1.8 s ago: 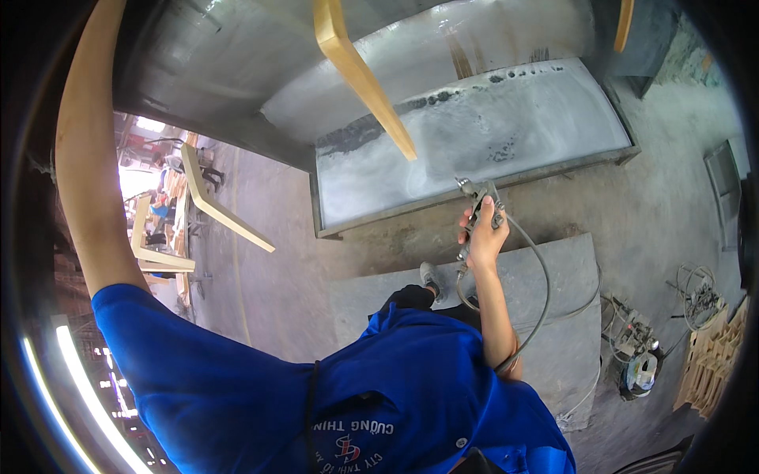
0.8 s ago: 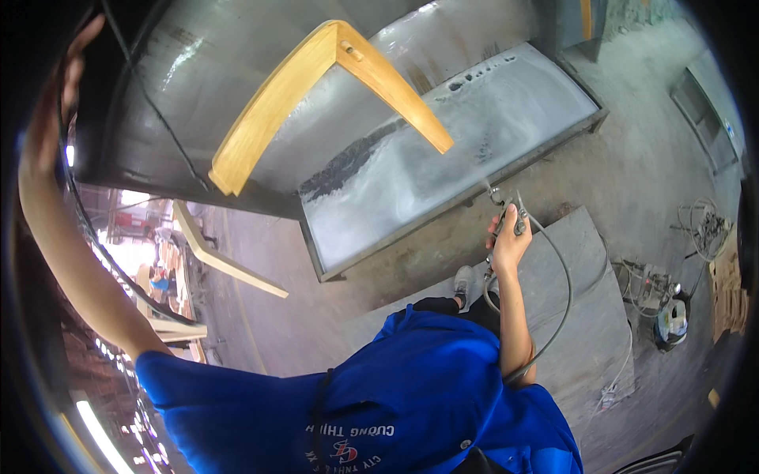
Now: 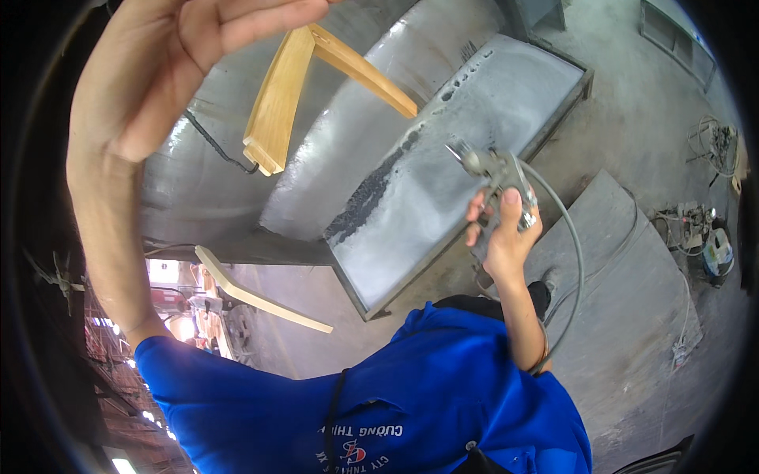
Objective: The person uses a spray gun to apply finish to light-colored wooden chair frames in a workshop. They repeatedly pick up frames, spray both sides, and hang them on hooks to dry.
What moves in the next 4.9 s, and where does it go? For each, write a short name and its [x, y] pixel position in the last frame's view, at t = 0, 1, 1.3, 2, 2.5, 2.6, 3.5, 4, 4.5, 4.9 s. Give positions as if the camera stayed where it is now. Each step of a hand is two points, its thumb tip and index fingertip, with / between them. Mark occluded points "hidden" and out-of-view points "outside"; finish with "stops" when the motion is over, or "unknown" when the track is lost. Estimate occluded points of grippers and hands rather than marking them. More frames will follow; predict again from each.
metal spray gun with hose: [498, 180] [551, 202] [484, 351] hidden hidden hidden hidden hidden [650, 101] [626, 123]
L-shaped wooden chair frame: [304, 38] hidden hidden [274, 36] [314, 8] [339, 2] [382, 48] outside stops
black two-pronged wire hanger: [202, 130] hidden hidden [38, 198] [130, 85] [145, 67] [176, 21] [188, 12] stops
right hand: [509, 186]/[498, 169] [569, 234]/[551, 190] [530, 400]/[498, 314] unknown

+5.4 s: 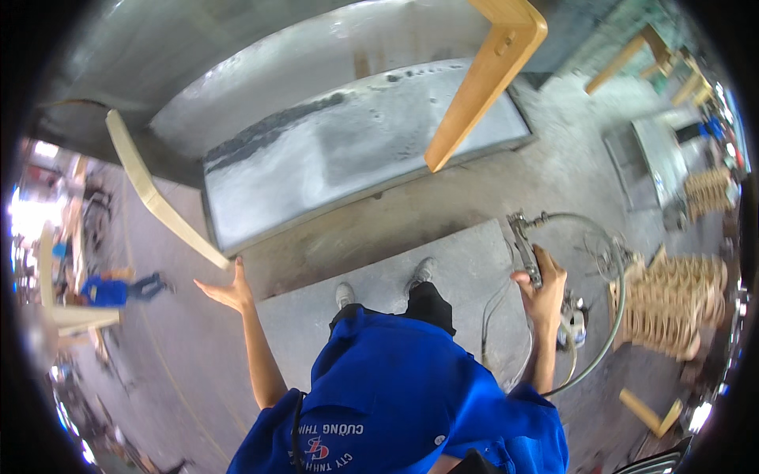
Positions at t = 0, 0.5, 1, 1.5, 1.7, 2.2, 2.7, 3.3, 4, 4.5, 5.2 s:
metal spray gun with hose: [525, 249] [451, 268] [369, 263] [255, 287] [263, 246] [386, 181] [144, 10] hidden hidden [126, 377] [430, 376]
L-shaped wooden chair frame: [149, 197] [209, 156] [159, 202] [124, 193] [127, 193] [134, 193] [159, 206] [233, 220] [207, 247] [233, 223] [179, 177]
left hand: [238, 261]/[194, 281] [246, 248]/[232, 240] [260, 270]/[254, 267] [258, 270]/[264, 275] [260, 273]/[265, 277] [254, 266]/[248, 265] [228, 257]/[219, 258] [164, 234]/[156, 237] [136, 229]/[126, 245] [138, 216]/[129, 231] [226, 222]/[220, 217]
right hand: [503, 275]/[532, 247] [440, 282]/[469, 270] [364, 280]/[379, 275] [248, 322]/[267, 278] [249, 279]/[276, 241] [399, 238]/[391, 208] [85, 45]/outside unknown

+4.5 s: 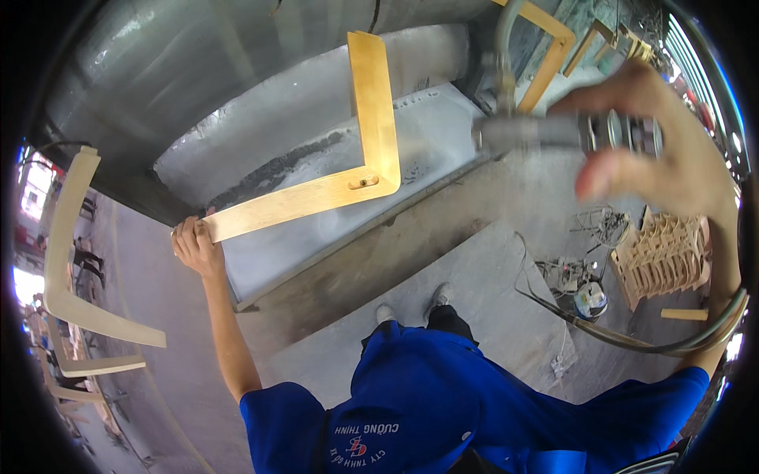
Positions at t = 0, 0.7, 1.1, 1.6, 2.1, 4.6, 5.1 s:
metal spray gun with hose: [563, 133] [581, 233] [553, 254] [539, 258] [502, 214] [447, 176] [533, 167]
L-shaped wooden chair frame: [383, 180] [280, 161] [276, 125] [341, 86] [355, 79] hidden hidden
brown two-pronged wire hanger: [376, 12] [376, 12] [376, 12] outside outside hidden hidden
left hand: [210, 210]/[201, 225] [301, 228]/[293, 224] [340, 223]/[328, 213] unknown
right hand: [586, 197]/[581, 107] [580, 248]/[571, 248] [559, 265]/[540, 268] [546, 265]/[530, 275] [505, 211]/[501, 223] [448, 168]/[445, 188] [549, 167]/[525, 184]

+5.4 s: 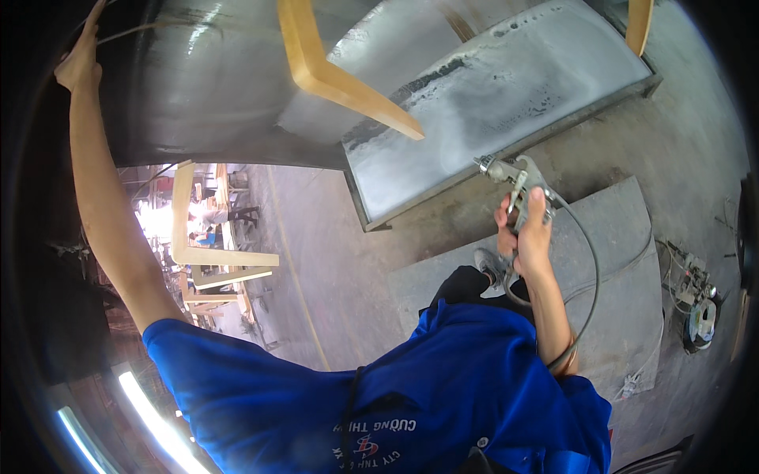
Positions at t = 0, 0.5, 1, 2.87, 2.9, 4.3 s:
metal spray gun with hose: [524, 187] [548, 185] [566, 195] [520, 261] [531, 262] [547, 410]
L-shaped wooden chair frame: hidden [339, 30] [355, 16] outside outside [491, 18]
brown two-pronged wire hanger: hidden [103, 20] hidden [135, 85] [141, 77] outside
right hand: [539, 185]/[506, 205] [561, 181]/[528, 202] [582, 199]/[545, 209] [496, 300]/[506, 262] [501, 303]/[517, 257] outside/[639, 413]

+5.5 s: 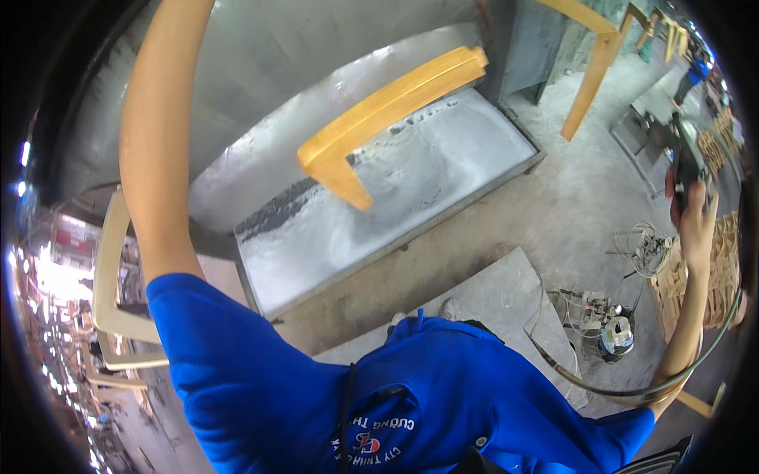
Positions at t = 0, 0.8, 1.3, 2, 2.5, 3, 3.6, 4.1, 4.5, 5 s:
metal spray gun with hose: [680, 148] [486, 264] [435, 277] [324, 356] [336, 439] outside outside hidden [54, 123] hidden
L-shaped wooden chair frame: [317, 158] [464, 67] stops
L-shaped wooden chair frame: [107, 318] [107, 318] [107, 318] [119, 231] [108, 311] [98, 393] [93, 317] [148, 208] [156, 257] [169, 253]
right hand: [693, 177]/[678, 186] [495, 255]/[485, 274] [430, 289]/[439, 287] [312, 366]/[323, 348] [324, 442]/[334, 430] outside outside unknown

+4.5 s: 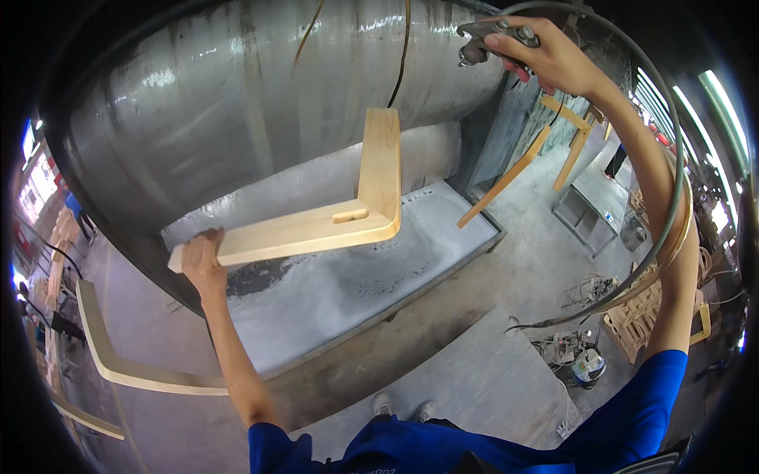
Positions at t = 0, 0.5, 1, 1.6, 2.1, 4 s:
metal spray gun with hose: [496, 38] [636, 234] [571, 321] [556, 349] [521, 336] [549, 276]
L-shaped wooden chair frame: [382, 222] [391, 224] [291, 170] [315, 152] [352, 132] [387, 128]
dark two-pronged wire hanger: [407, 30] [407, 30] [407, 30] [407, 30] hidden [521, 105]
left hand: [220, 240]/[218, 233] [206, 211]/[209, 202] [294, 272]/[281, 268] [339, 273]/[331, 255] outside outside
right hand: [489, 41]/[480, 30] [669, 250]/[606, 158] [571, 336]/[568, 305] [553, 355]/[556, 338] [525, 338]/[522, 327] [544, 292]/[546, 292]

